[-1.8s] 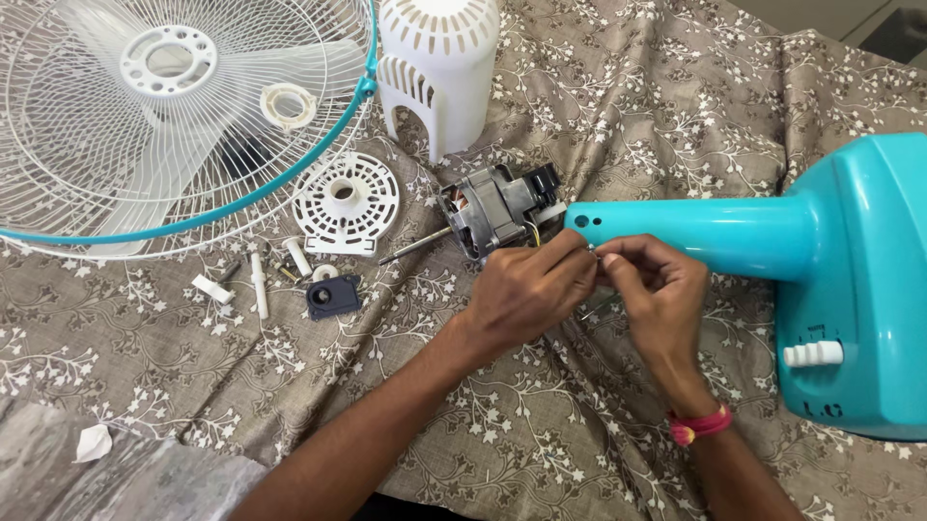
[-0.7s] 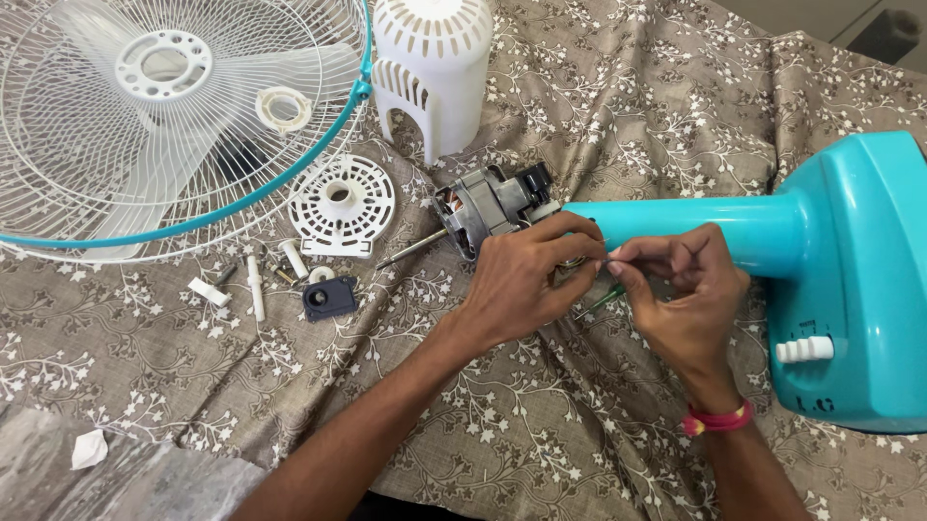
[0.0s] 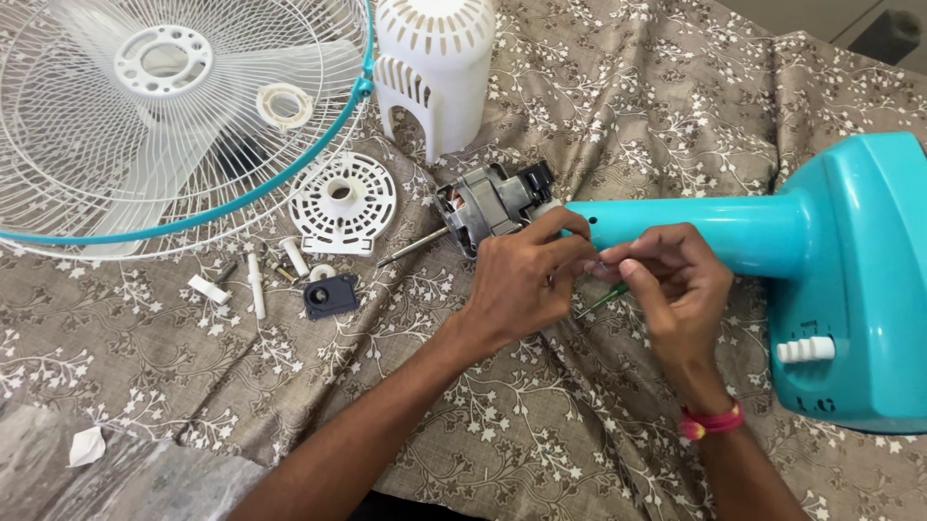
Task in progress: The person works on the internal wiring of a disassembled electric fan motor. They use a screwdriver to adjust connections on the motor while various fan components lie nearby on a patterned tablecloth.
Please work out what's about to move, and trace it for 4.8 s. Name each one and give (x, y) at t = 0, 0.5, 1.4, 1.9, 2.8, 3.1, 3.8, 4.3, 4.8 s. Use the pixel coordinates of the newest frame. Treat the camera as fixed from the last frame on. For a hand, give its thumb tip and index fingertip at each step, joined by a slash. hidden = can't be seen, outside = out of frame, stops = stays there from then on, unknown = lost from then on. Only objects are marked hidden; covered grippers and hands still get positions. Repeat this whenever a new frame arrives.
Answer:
left hand: (576, 266)/(587, 257) (572, 263)/(584, 258) (579, 265)/(582, 260) (583, 272)/(583, 266) (593, 264)/(582, 265) (594, 270)/(582, 264) (596, 275)/(592, 263) (598, 277)/(595, 267) (593, 266)/(590, 258)
right hand: (624, 259)/(638, 242) (595, 263)/(600, 252) (606, 259)/(610, 257) (603, 259)/(610, 257) (600, 264)/(605, 260) (605, 271)/(607, 264) (613, 272)/(614, 262) (613, 270)/(615, 257) (601, 269)/(600, 263)

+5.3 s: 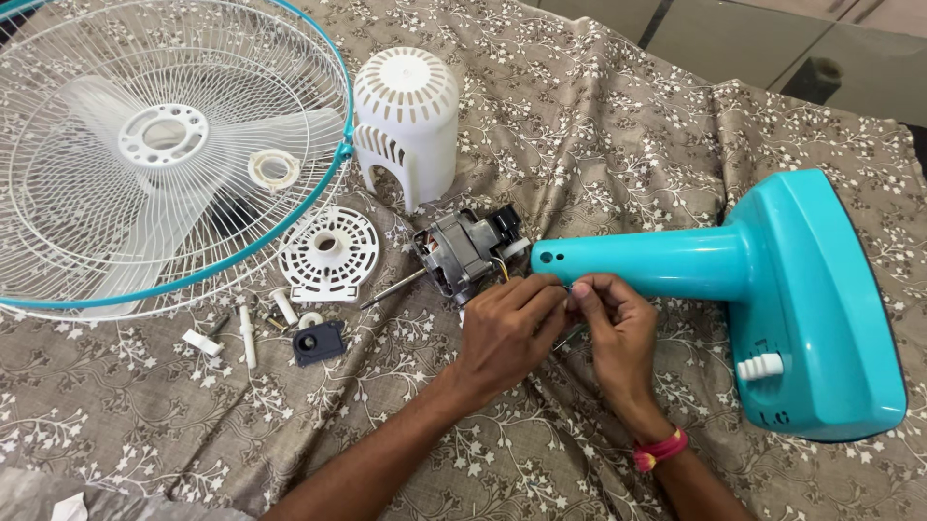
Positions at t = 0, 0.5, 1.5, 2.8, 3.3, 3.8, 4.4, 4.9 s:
left hand: (562, 307)/(558, 295) (559, 300)/(554, 286) (550, 295)/(554, 288) (552, 300)/(551, 291) (560, 299)/(559, 292) (557, 297)/(555, 287) (556, 293)/(557, 288) (534, 298)/(550, 288)
right hand: (578, 285)/(571, 291) (565, 297)/(568, 289) (567, 296)/(565, 282) (568, 303)/(569, 293) (579, 292)/(585, 285) (573, 293)/(576, 280) (569, 294)/(575, 278) (564, 292)/(565, 281)

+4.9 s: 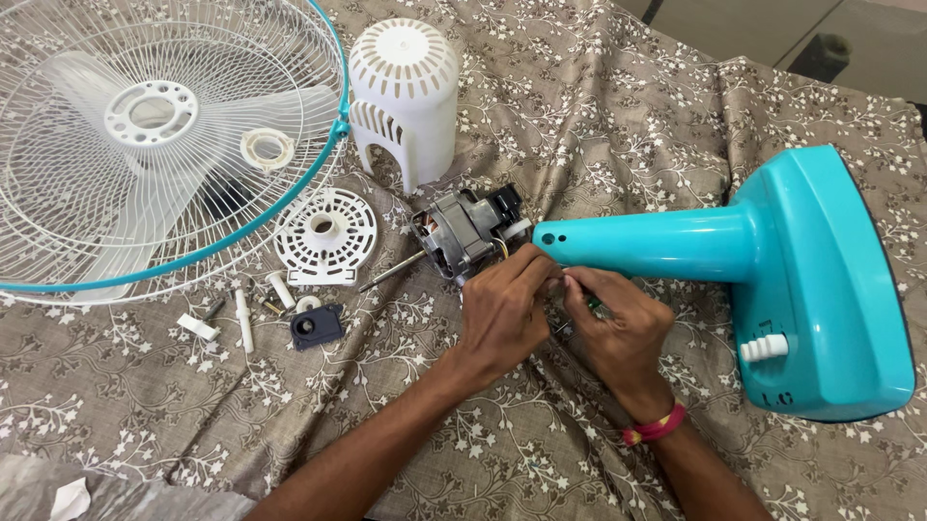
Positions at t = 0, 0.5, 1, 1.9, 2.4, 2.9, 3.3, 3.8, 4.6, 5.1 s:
left hand: (537, 283)/(553, 274) (549, 275)/(550, 275) (559, 280)/(555, 272) (540, 286)/(553, 268) (543, 279)/(547, 278) (543, 280)/(546, 277) (540, 284)/(546, 278) (542, 273)/(543, 275) (532, 300)/(551, 287) (536, 281)/(555, 256)
right hand: (567, 277)/(569, 266) (573, 273)/(571, 264) (569, 275)/(575, 258) (569, 277)/(566, 262) (570, 277)/(565, 263) (569, 276)/(566, 264) (566, 274)/(562, 260) (566, 274)/(560, 262) (575, 287)/(579, 271) (563, 297)/(557, 287)

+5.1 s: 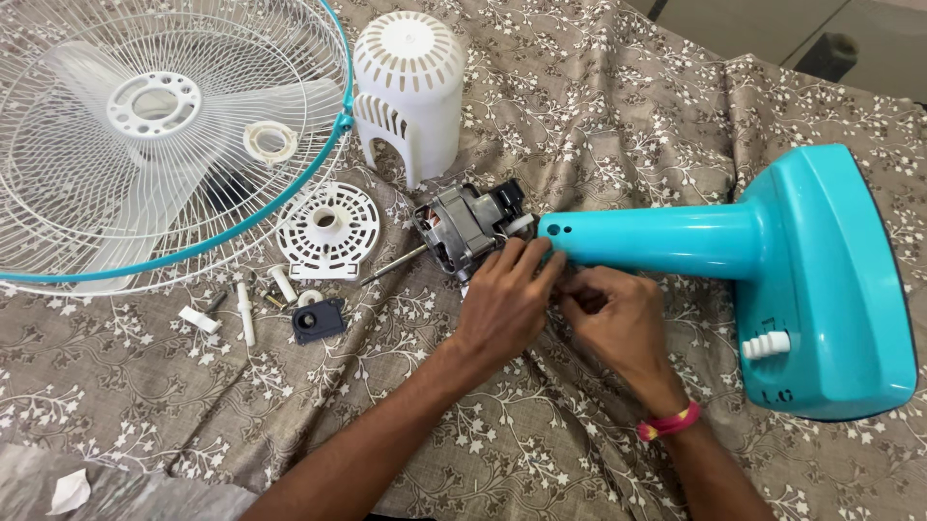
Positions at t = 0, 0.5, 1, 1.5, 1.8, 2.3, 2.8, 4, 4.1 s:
green-handled screwdriver: hidden hidden (594, 317) (588, 294) (576, 290) (575, 280) (567, 279) (558, 282) hidden
left hand: (538, 277)/(557, 251) (520, 294)/(529, 273) (515, 296)/(520, 285) (515, 298)/(518, 288) (513, 297)/(518, 286) (519, 301)/(519, 286) (520, 300)/(520, 286) (519, 304)/(522, 282) (516, 302)/(524, 278)
right hand: (566, 293)/(559, 283) (563, 297)/(555, 286) (618, 310)/(587, 295) (601, 303)/(592, 288) (596, 294)/(574, 279) (594, 289)/(570, 277) (582, 285)/(576, 277) (573, 283)/(561, 276) (574, 284)/(557, 273)

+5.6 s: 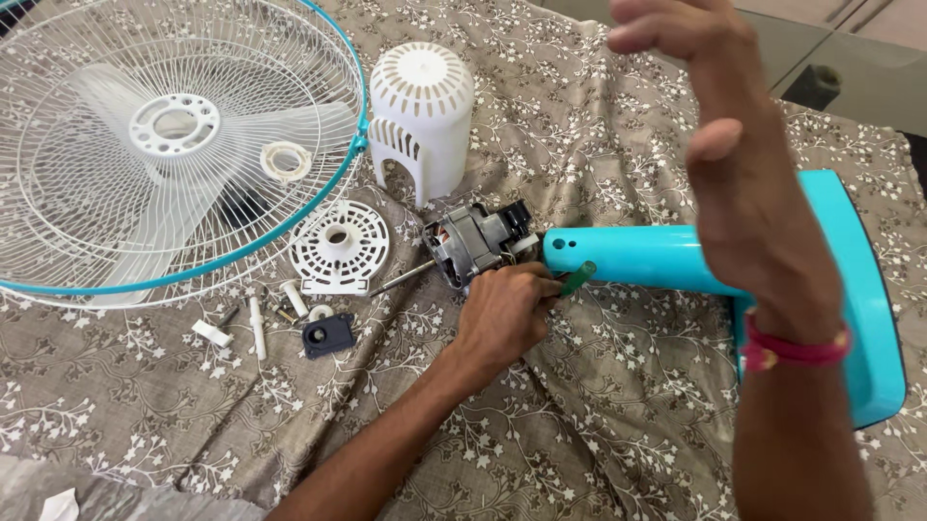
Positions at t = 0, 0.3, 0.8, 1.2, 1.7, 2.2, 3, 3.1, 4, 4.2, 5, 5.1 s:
green-handled screwdriver: (571, 285) (571, 284) (572, 283) (575, 277) (578, 268) (593, 292) (623, 311) (625, 308) (597, 302) stops
left hand: (532, 303)/(558, 290) (530, 323)/(534, 308) (535, 301)/(556, 290) (534, 312)/(541, 305) (546, 298)/(551, 295) (541, 301)/(546, 288) (544, 287)/(543, 285) (549, 287)/(547, 284) (568, 287)/(580, 276) (569, 284)/(565, 267) stops
right hand: (728, 150)/(621, 49) (490, 259)/(464, 191) (637, 181)/(549, 151) (492, 244)/(475, 180) (549, 234)/(540, 224) (576, 296)/(581, 276) (602, 324)/(607, 304) (591, 319)/(597, 301) (595, 285)/(584, 289) (593, 280)/(585, 287) (583, 278)/(587, 264) (578, 277)/(586, 264)

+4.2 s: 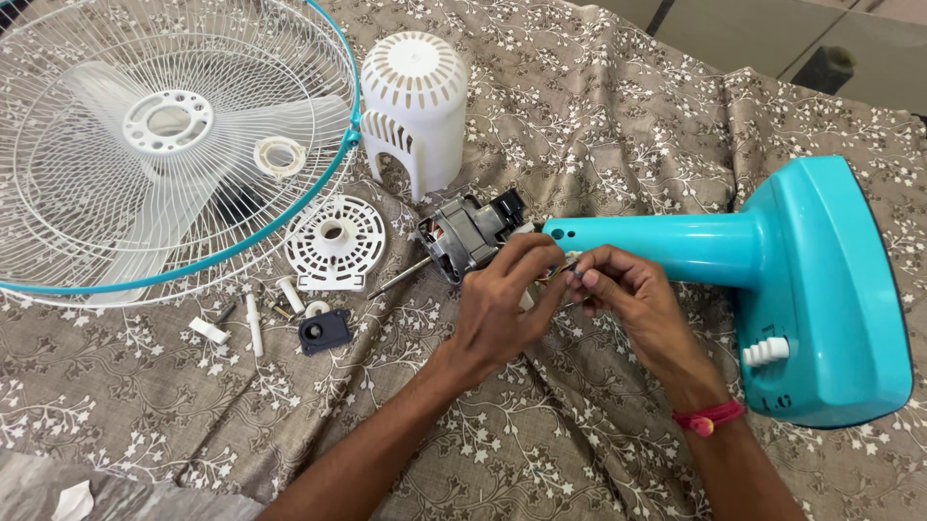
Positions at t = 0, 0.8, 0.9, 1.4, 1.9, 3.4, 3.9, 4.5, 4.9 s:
right hand: (588, 273)/(581, 280) (577, 271)/(581, 257) (572, 271)/(580, 258) (567, 272)/(573, 258) (574, 272)/(576, 262) (579, 277)/(582, 275) stops

